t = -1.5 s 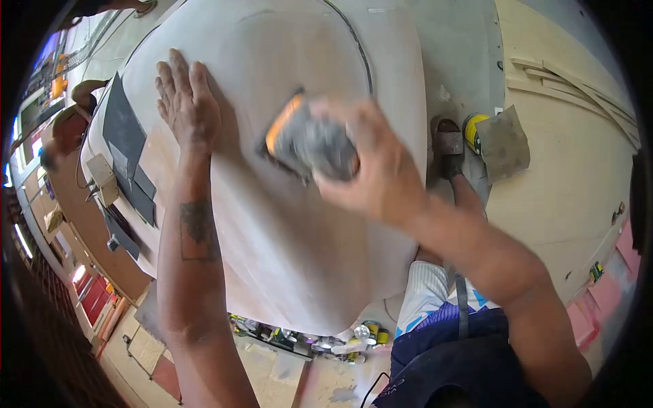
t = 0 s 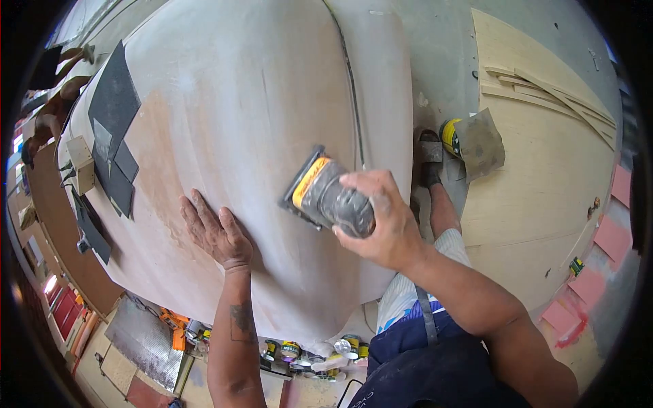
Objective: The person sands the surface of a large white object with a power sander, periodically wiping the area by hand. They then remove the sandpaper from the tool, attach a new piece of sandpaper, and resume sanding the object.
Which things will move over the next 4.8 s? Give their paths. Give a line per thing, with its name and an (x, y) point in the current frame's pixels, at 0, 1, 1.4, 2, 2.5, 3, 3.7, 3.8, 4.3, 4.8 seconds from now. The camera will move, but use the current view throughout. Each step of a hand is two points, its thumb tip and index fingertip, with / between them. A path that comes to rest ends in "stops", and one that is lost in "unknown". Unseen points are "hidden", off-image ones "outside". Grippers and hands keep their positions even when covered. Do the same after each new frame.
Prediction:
orange and gray corded palm sander: (326, 196) (288, 120) (299, 170) (307, 57) (320, 224) (308, 69) (316, 117) (298, 77) (336, 221) (308, 110)
right hand: (342, 226)/(345, 178) (298, 140)/(291, 80) (316, 202)/(308, 149) (320, 63)/(337, 4) (335, 265)/(320, 238) (327, 79)/(337, 23) (341, 133)/(349, 76) (319, 93)/(324, 27) (351, 249)/(362, 214) (320, 137)/(328, 78)

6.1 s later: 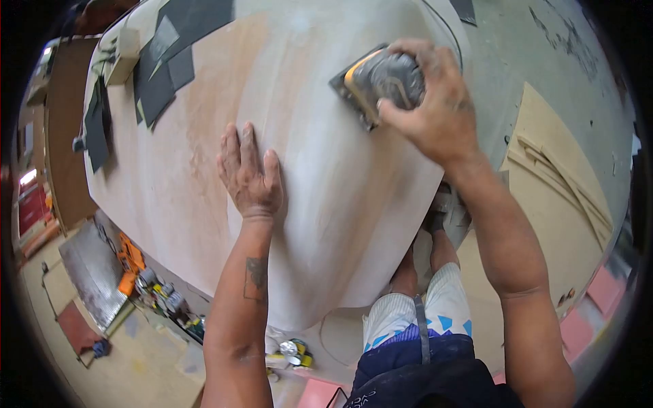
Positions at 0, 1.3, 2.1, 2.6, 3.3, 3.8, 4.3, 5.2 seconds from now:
orange and gray corded palm sander: (377, 85) (286, 319) (278, 346) (284, 309) (303, 276) (283, 345) (293, 292) (296, 279)
left hand: (270, 151)/(246, 125) (408, 340)/(407, 338) (279, 368)/(269, 343) (292, 330)/(275, 302) (312, 295)/(305, 273) (289, 363)/(285, 345) (306, 313)/(299, 290) (299, 290)/(298, 271)
right hand: (393, 98)/(399, 48) (300, 323)/(269, 315) (289, 363)/(271, 351) (301, 324)/(279, 314) (337, 283)/(324, 256) (296, 364)/(281, 357) (319, 311)/(299, 297) (324, 279)/(305, 263)

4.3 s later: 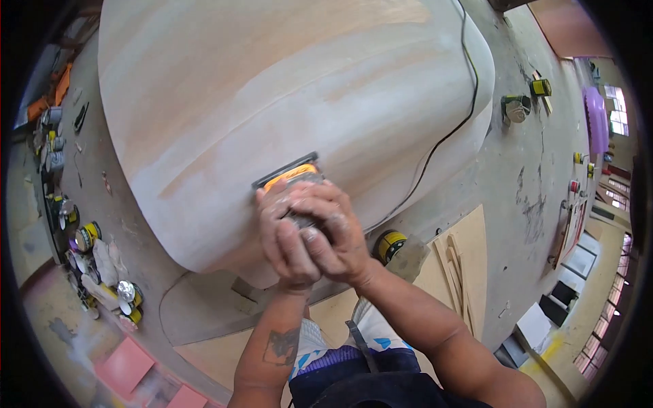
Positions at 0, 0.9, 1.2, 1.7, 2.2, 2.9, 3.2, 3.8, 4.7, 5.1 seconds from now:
orange and gray corded palm sander: (294, 190) (315, 176) (167, 253) (222, 211) (455, 83) (310, 186) (358, 157) (478, 84) (361, 153) (473, 89)
left hand: (293, 227)/(294, 195) (331, 184)/(340, 165) (156, 276)/(169, 252) (197, 239)/(211, 215) (468, 85)/(466, 81) (304, 211)/(286, 204) (328, 207)/(334, 176) (513, 83)/(508, 84) (348, 185)/(348, 165) (502, 91)/(499, 91)
right hand: (308, 233)/(300, 200) (352, 194)/(346, 164) (176, 282)/(161, 258) (220, 251)/(207, 219) (475, 100)/(466, 79) (320, 235)/(301, 204) (365, 215)/(347, 187) (515, 95)/(506, 82) (366, 201)/(359, 171) (501, 108)/(495, 94)

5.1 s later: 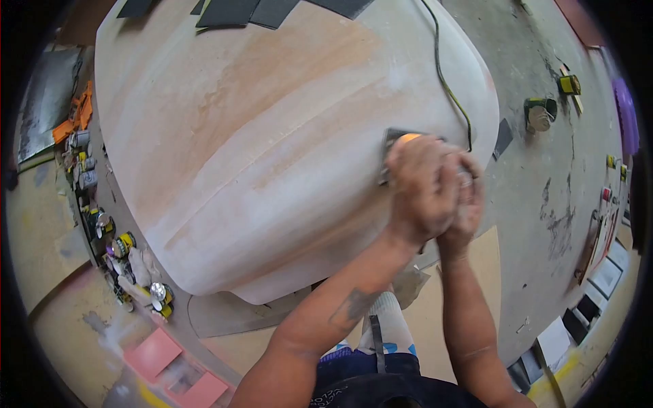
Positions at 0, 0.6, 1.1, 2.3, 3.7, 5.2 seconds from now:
orange and gray corded palm sander: (413, 158) (326, 197) (188, 280) (410, 147) (314, 230) (312, 269)
left hand: (452, 162)/(452, 157) (355, 201)/(361, 198) (164, 292)/(176, 269) (471, 137)/(471, 132) (317, 268)/(317, 239) (311, 296)/(314, 282)
right hand: (457, 178)/(456, 153) (372, 211)/(367, 187) (184, 301)/(176, 285) (473, 165)/(470, 136) (317, 273)/(309, 253) (311, 295)/(307, 291)

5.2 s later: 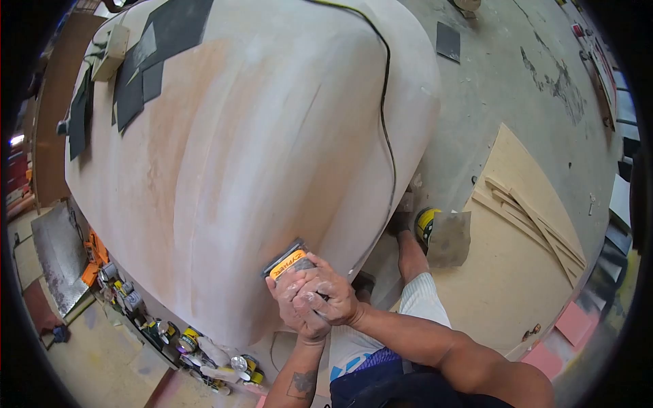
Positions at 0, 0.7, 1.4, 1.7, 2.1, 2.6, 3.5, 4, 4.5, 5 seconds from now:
orange and gray corded palm sander: (293, 270) (350, 71) (266, 277) (318, 180) (358, 44) (271, 165) (307, 115) (342, 44) (317, 81) (271, 166)
left hand: (301, 298)/(303, 282) (413, 55)/(413, 54) (271, 305)/(277, 289) (333, 212)/(337, 194) (406, 37)/(408, 38) (314, 163)/(321, 145) (328, 121)/(336, 109) (390, 17)/(392, 22) (343, 79)/(347, 69) unknown
right hand: (305, 298)/(302, 295) (404, 80)/(409, 69) (279, 304)/(274, 302) (342, 213)/(335, 214) (416, 53)/(403, 57) (333, 171)/(327, 164) (348, 129)/(335, 133) (399, 37)/(386, 46) (360, 92)/(352, 88) unknown

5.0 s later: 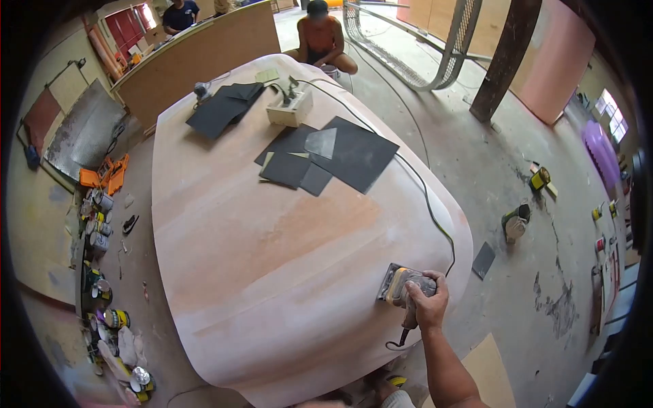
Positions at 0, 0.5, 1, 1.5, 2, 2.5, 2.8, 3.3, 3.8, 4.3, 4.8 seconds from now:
orange and gray corded palm sander: (374, 305) (327, 326) (356, 310) (364, 296) (402, 265) (392, 288) (383, 301) (328, 368) (411, 321) (407, 325) (399, 332)

